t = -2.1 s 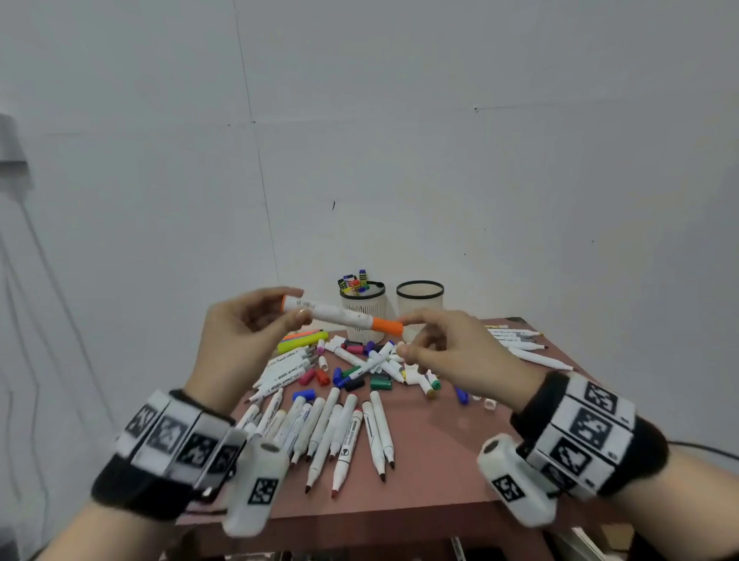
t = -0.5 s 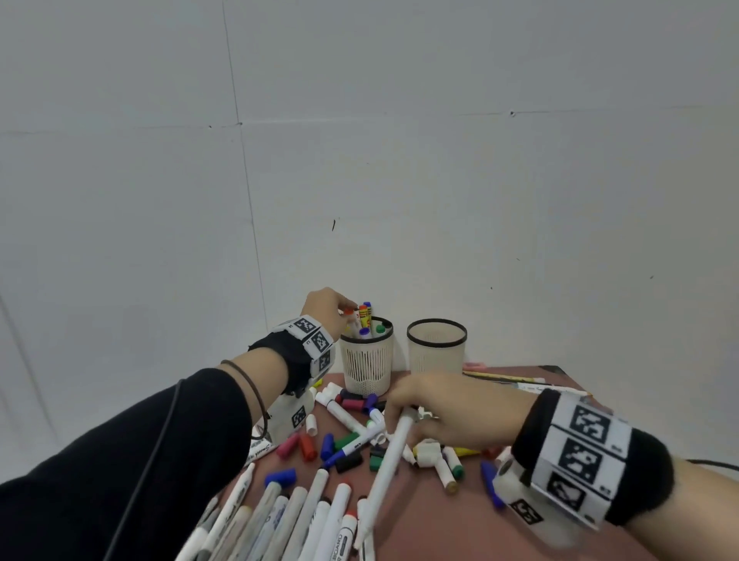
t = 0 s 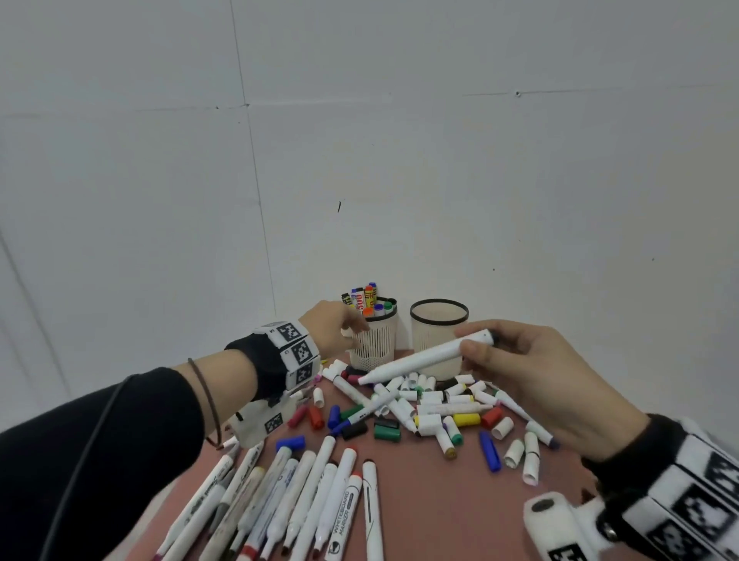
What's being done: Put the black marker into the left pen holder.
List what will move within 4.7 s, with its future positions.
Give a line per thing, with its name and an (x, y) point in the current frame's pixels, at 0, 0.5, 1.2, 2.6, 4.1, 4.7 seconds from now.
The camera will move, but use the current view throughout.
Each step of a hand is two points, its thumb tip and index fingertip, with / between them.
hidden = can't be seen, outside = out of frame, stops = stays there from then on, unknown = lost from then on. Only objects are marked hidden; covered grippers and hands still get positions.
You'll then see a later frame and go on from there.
plain white marker with black tip: (426, 357) (435, 418) (455, 420) (460, 520) (468, 518) (461, 500)
black marker cap: (354, 430) (355, 429) (370, 395) (359, 502) (343, 486) hidden
left hand: (360, 341)/(369, 328) (353, 428)/(356, 415) (369, 399)/(374, 389) (362, 518)/(370, 475) (353, 496)/(369, 471) (439, 461)/(447, 433)
right hand: (459, 349)/(451, 339) (482, 387)/(472, 383) (522, 400)/(501, 384) (524, 499)/(511, 432) (504, 461)/(535, 427) (474, 438)/(479, 400)

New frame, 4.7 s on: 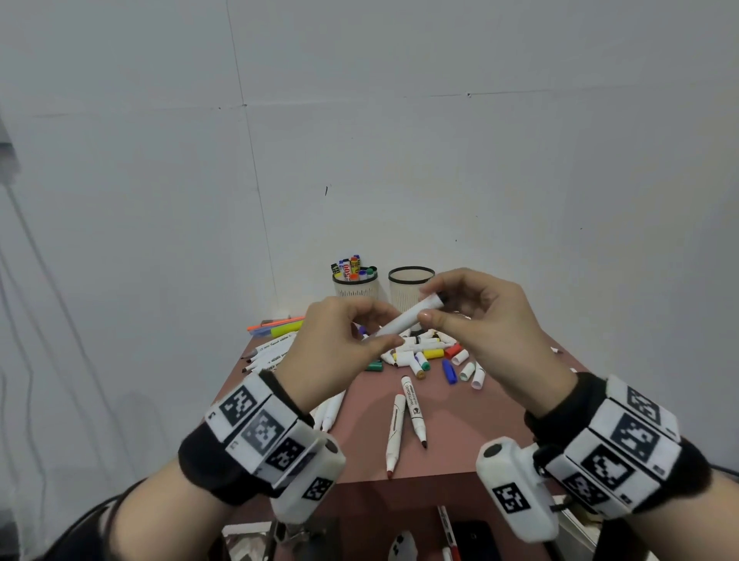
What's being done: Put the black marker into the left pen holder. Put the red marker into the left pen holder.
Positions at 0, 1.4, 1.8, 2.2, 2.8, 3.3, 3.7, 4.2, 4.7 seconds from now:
plain white marker with black tip: (404, 319) (320, 233) (328, 244) (336, 254) (346, 268) stops
red whiteboard marker: (395, 434) (411, 429) (409, 398) (407, 366) (403, 314) (403, 320) (408, 328) (409, 330) (424, 323)
red marker cap: (314, 357) (314, 357) (314, 357) (314, 357) (314, 357) (314, 357) (316, 358) (322, 338) (326, 300)
left hand: (402, 339)/(405, 320) (318, 225)/(309, 199) unknown
right hand: (420, 318)/(421, 292) (409, 406)/(395, 417) unknown

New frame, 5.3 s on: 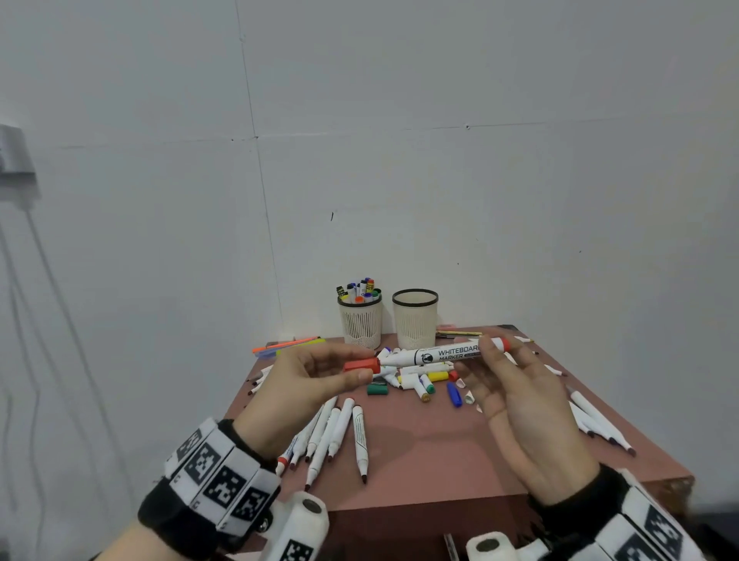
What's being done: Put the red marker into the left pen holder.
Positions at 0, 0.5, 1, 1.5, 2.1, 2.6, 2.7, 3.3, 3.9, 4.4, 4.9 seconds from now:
red whiteboard marker: (441, 353) (444, 362) (442, 359) (483, 336) (476, 381) (491, 368) (492, 370) (506, 370) (507, 368) (502, 372) (500, 378)
red marker cap: (361, 365) (372, 369) (366, 364) (336, 344) (325, 368) (323, 386) (323, 386) hidden hidden hidden hidden
bright red marker cap: (454, 375) (454, 375) (454, 375) (454, 375) (454, 375) (454, 375) (454, 375) (458, 373) (459, 361) (417, 345) (398, 379)
left hand: (368, 377)/(373, 355) (383, 384)/(387, 356) (377, 375)/(386, 356) (343, 346)/(352, 341) (327, 369)/(329, 363) (330, 375)/(331, 368) (352, 361)/(352, 356) (459, 373)/(459, 367) (454, 368)/(455, 361) (428, 355)/(423, 347) (402, 383)/(402, 370)
right hand: (484, 338)/(477, 326) (477, 361)/(473, 337) (450, 355)/(470, 352) (517, 348)/(524, 336) (494, 378)/(490, 373) (516, 371)/(514, 368) (518, 374)/(513, 368) (527, 372)/(517, 369) (530, 371)/(519, 369) (530, 372)/(522, 372) (523, 371)/(525, 369)

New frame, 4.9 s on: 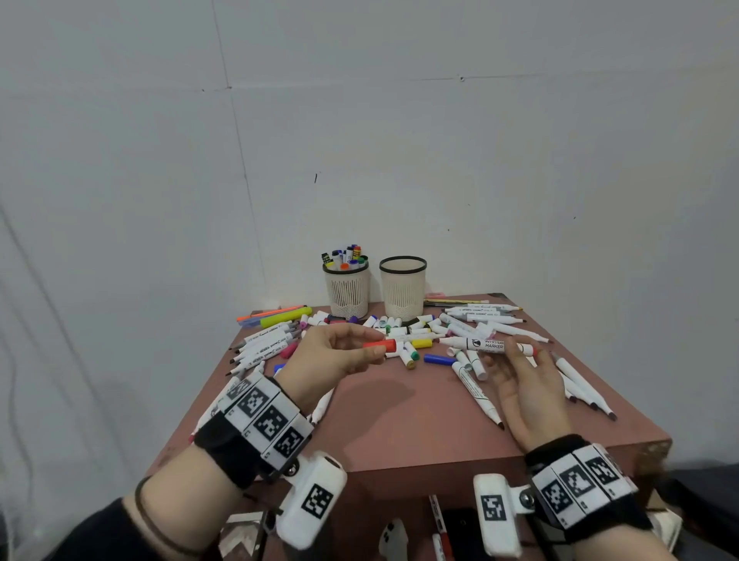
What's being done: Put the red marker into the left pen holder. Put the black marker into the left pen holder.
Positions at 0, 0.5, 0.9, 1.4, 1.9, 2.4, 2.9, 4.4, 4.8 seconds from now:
red whiteboard marker: (485, 345) (446, 348) (426, 361) (423, 376) (391, 343) (392, 297) (339, 289) (324, 230) (338, 257)
bright red marker cap: (380, 346) (362, 364) (355, 371) (344, 380) (321, 364) (334, 353) (309, 340) (339, 254) hidden
black marker with printed white barrel: (478, 394) (478, 394) (478, 394) (478, 394) (478, 394) (478, 394) (478, 394) (399, 332) (417, 307)
left hand: (383, 351)/(383, 337) (367, 369)/(370, 351) (368, 378)/(368, 358) (361, 382)/(366, 365) (336, 370)/(342, 350) (397, 312)/(397, 287) (353, 284)/(348, 275) (323, 228)/(315, 198) (339, 255)/(338, 246)
right hand: (508, 338)/(511, 336) (477, 344)/(481, 327) (443, 364)/(456, 346) (422, 378)/(462, 372) (426, 341)/(429, 328) (413, 286)/(410, 268) (434, 299)/(427, 272) (411, 334)/(400, 326) (416, 319)/(415, 302)

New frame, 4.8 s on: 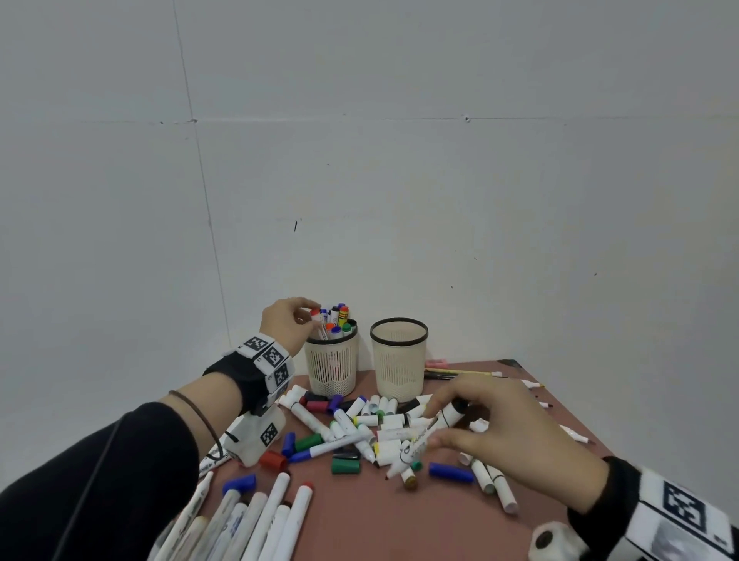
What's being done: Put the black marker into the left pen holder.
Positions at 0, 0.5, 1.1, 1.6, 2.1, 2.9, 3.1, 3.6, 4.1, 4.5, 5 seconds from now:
black marker with printed white barrel: (427, 438) (434, 412) (446, 470) (455, 466) (481, 469) (490, 471) (491, 472) (495, 475) (505, 475) (518, 461) (520, 460)
black marker cap: hidden hidden hidden hidden (347, 480) outside outside outside (360, 488) stops
green marker cap: (345, 465) (345, 465) (345, 465) (345, 465) (345, 465) (399, 550) (384, 519) (382, 475) stops
left hand: (320, 321)/(320, 308) (311, 343)/(319, 322) (235, 466)/(249, 449) (310, 435)/(318, 427) (347, 453)/(348, 444) outside/(390, 538) (386, 546)/(380, 494) outside/(354, 544) (371, 465)/(358, 449) (402, 398)/(407, 389) (406, 413)/(395, 400)
right hand: (423, 442)/(422, 418) (446, 402)/(446, 390) (473, 444)/(466, 430) (485, 448)/(464, 433) (501, 447)/(495, 443) (500, 450)/(494, 443) (500, 450)/(498, 445) (503, 449)/(499, 446) (506, 447)/(505, 447) (522, 438)/(520, 435) (522, 437)/(519, 437)

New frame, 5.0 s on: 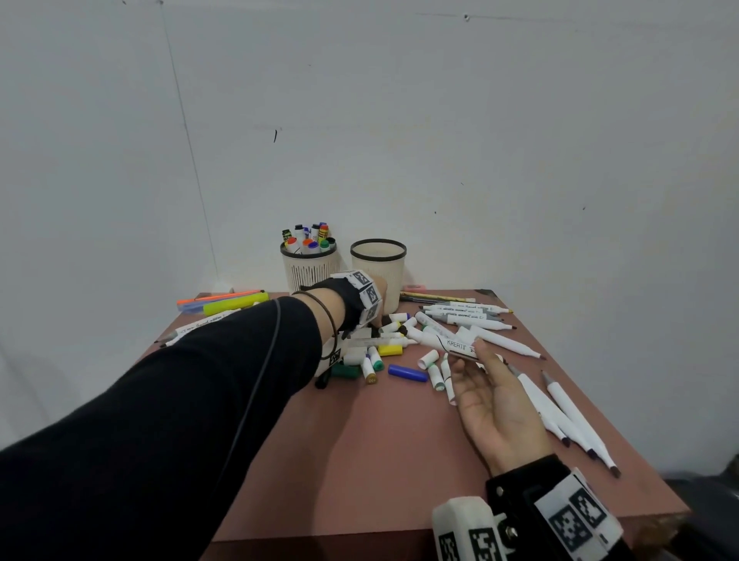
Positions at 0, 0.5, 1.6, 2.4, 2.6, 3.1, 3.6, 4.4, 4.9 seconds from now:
black marker with printed white barrel: (455, 346) (448, 349) (440, 365) (422, 375) (421, 376) (420, 373) (412, 356) (360, 279) (287, 228)
black marker cap: (382, 310) (386, 296) (372, 400) (368, 402) (367, 403) (366, 400) (359, 398) (299, 365) (280, 281)
left hand: (377, 327)/(369, 316) (382, 299)/(386, 292) (366, 404)/(373, 400) (365, 407)/(370, 389) (363, 406)/(371, 393) (360, 397)/(368, 392) (354, 395)/(360, 387) (369, 291)/(361, 269) (290, 229)/(292, 170)
right hand: (471, 341)/(468, 340) (464, 342)/(466, 341) (459, 341)/(460, 339) (434, 366)/(436, 345) (435, 372)/(436, 351) (426, 361)/(428, 339) (426, 337)/(439, 306) (386, 243)/(389, 190) (432, 317)/(418, 305)

